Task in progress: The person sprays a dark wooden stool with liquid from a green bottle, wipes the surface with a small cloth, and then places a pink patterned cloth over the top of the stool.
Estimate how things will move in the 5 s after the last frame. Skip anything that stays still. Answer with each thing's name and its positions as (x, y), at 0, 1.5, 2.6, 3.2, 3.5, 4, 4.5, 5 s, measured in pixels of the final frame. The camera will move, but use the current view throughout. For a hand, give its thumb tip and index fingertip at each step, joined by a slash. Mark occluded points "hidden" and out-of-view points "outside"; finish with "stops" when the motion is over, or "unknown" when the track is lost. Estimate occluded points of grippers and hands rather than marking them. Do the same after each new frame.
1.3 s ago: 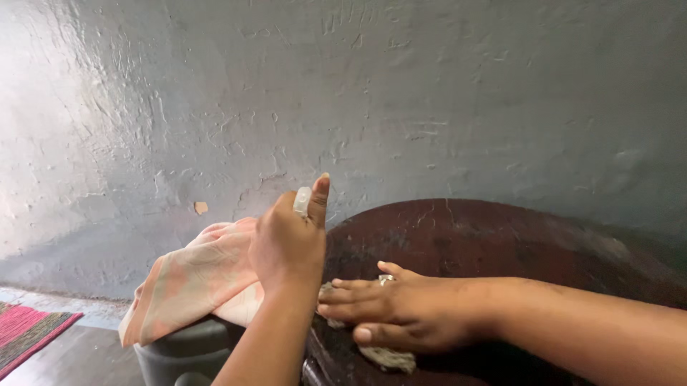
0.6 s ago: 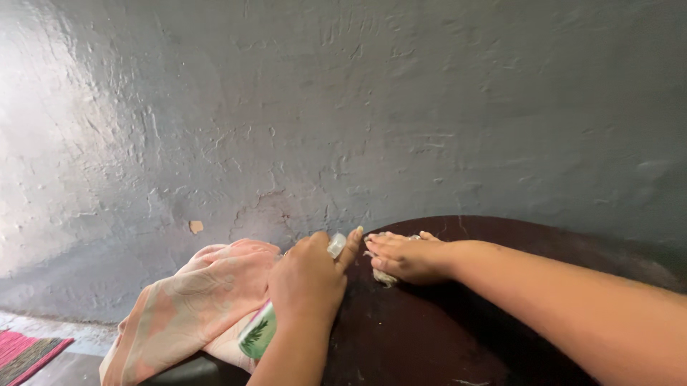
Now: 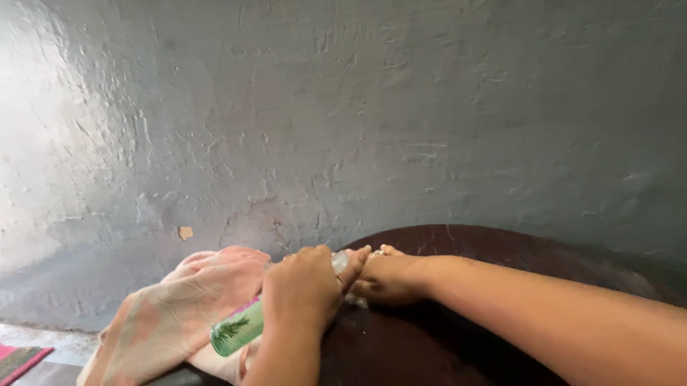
green spray bottle: (261, 316) (258, 304) (269, 289) (262, 288) (264, 290) (268, 292) (265, 295) (276, 300)
small grey-brown wiping cloth: (360, 294) (427, 254) (478, 265) (385, 269) (433, 243) (482, 288) (436, 254) (507, 284)
left hand: (364, 253)/(324, 275) (333, 269)/(324, 268) (371, 274)/(343, 262) (366, 282)/(343, 259) (367, 281)/(342, 260) (366, 284)/(343, 262) (365, 281)/(339, 263) (369, 284)/(347, 269)
right hand: (350, 294)/(335, 276) (423, 255)/(421, 234) (475, 263)/(468, 241) (380, 272)/(382, 242) (423, 247)/(431, 226) (479, 292)/(465, 259) (433, 255)/(427, 236) (501, 282)/(501, 254)

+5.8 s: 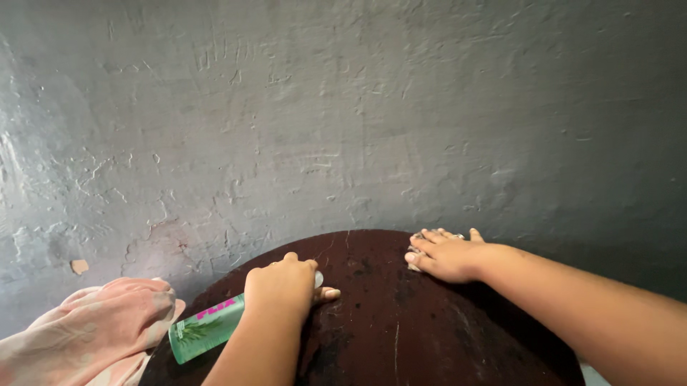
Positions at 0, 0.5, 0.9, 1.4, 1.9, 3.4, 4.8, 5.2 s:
green spray bottle: (233, 317) (236, 316) (232, 315) (236, 313) (236, 316) (278, 358) (293, 352) (288, 361)
small grey-brown wiping cloth: (419, 257) (390, 321) (399, 275) (451, 305) (399, 287) (504, 299) outside (535, 333)
left hand: (337, 297)/(308, 278) (335, 297)/(310, 280) (333, 293)/(308, 275) (335, 292)/(312, 272) (337, 291)/(311, 276) (419, 340)/(386, 305) (423, 327)/(389, 297) (424, 333)/(388, 309)
right hand: (410, 260)/(414, 238) (384, 335)/(381, 289) (392, 275)/(394, 249) (440, 320)/(437, 271) (390, 288)/(390, 258) (495, 306)/(495, 271) outside/(449, 380) (545, 353)/(512, 309)

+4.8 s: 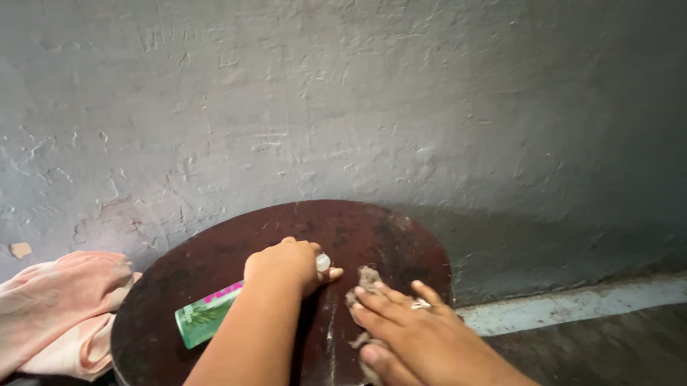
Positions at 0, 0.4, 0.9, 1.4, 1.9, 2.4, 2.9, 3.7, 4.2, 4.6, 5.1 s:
green spray bottle: (232, 303) (228, 310) (227, 306) (230, 305) (229, 307) (227, 309) (219, 309) (116, 342) stops
small grey-brown wiping cloth: (367, 311) (426, 273) (347, 333) (398, 262) (388, 301) (377, 295) (378, 262) (347, 312) (341, 325) (319, 279) (343, 348)
left hand: (342, 274)/(318, 256) (342, 278)/(316, 265) (340, 278)/(315, 265) (340, 276)/(315, 266) (338, 276)/(313, 262) (340, 275)/(317, 263) (328, 279)/(305, 264) (249, 288)/(211, 287) (243, 292)/(207, 288) stops
right hand: (369, 353)/(358, 309) (430, 284)/(413, 258) outside/(341, 333) (381, 273)/(381, 244) (385, 317)/(370, 278) (379, 323)/(371, 279) (365, 274)/(366, 246) (324, 367)/(341, 339) (276, 357)/(277, 321) (309, 286)/(315, 256) (298, 358)/(304, 296)

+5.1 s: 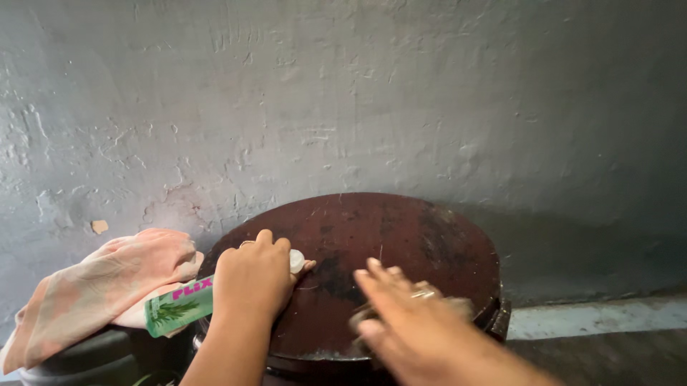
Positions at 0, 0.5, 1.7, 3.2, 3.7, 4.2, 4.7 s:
green spray bottle: (206, 298) (214, 300) (210, 301) (145, 288) (169, 286) (278, 284) (318, 274)
small grey-brown wiping cloth: (403, 317) (382, 339) (431, 318) (240, 310) (213, 340) (426, 358) (475, 326)
left hand: (311, 265)/(279, 261) (317, 268)/(286, 260) (314, 266)/(284, 259) (173, 278)/(155, 286) (197, 277)/(180, 295) (307, 290)/(284, 284) (351, 283)/(324, 275)
right hand: (363, 322)/(365, 270) (389, 343)/(394, 333) (444, 301)/(442, 294) outside/(215, 343) outside/(196, 359) outside/(409, 379) (469, 375)/(468, 330)

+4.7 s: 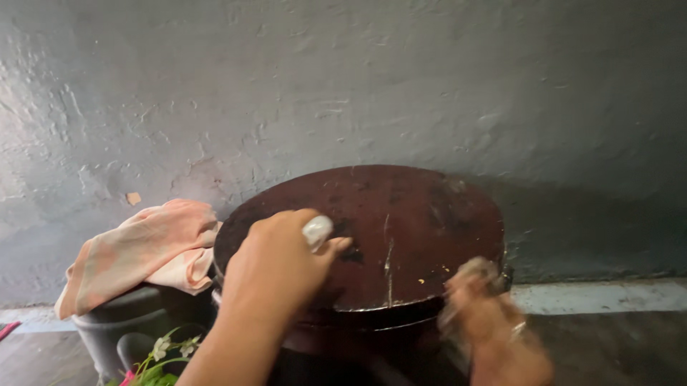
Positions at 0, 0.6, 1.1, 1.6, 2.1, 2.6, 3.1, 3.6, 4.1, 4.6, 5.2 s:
green spray bottle: (316, 232) (267, 244) (271, 280) (327, 256) (461, 197) (457, 168) (461, 159) (463, 160) (466, 161) stops
small grey-brown wiping cloth: (470, 287) (513, 228) (511, 258) (520, 238) (506, 246) (491, 236) (534, 246) (494, 223) (496, 224) (472, 191) (483, 206)
left hand: (345, 239)/(322, 233) (302, 153)/(286, 167) (302, 198)/(292, 218) (347, 160)/(349, 178) (483, 108)/(469, 126) (484, 161)/(462, 122) (484, 154)/(457, 113) (486, 160)/(456, 114) (490, 163)/(458, 112) (487, 168)/(456, 118) (490, 169)/(460, 119)
right hand: (462, 332)/(463, 290) (488, 222)/(513, 225) (489, 223)/(475, 231) (501, 222)/(499, 231) (513, 235)/(508, 227) (496, 229)/(493, 214) (562, 239)/(570, 235) (493, 219)/(487, 217) (489, 216)/(487, 214) (463, 192)/(464, 189) (476, 199)/(476, 197)

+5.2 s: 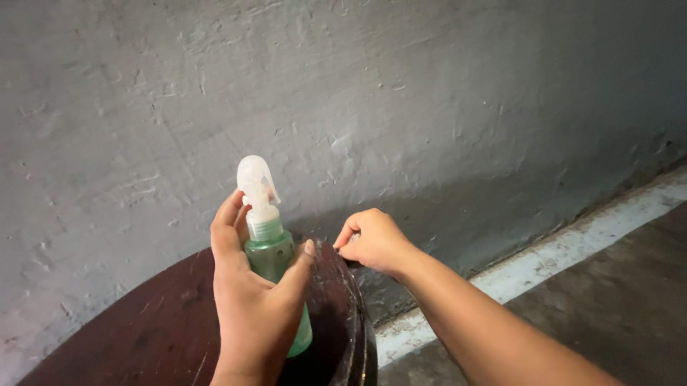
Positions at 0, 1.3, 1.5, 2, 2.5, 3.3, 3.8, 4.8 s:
green spray bottle: (272, 257) (308, 257) (312, 251) (310, 245) (309, 243) (300, 246) (283, 252) (278, 241)
small grey-brown wiping cloth: (352, 255) (373, 265) (378, 265) (376, 270) (377, 258) (373, 267) (346, 257) (344, 249)
left hand: (310, 249)/(241, 193) (368, 255)/(343, 262) (373, 256)/(348, 260) (360, 241)/(339, 249) (361, 238)/(341, 246) (347, 238)/(329, 244) (318, 210)/(306, 211) (305, 203)/(294, 199)
right hand: (342, 250)/(341, 246) (381, 262)/(366, 247) (384, 266)/(372, 247) (380, 272)/(369, 253) (385, 263)/(373, 240) (382, 270)/(369, 245) (349, 257)/(342, 248) (346, 251)/(336, 243)

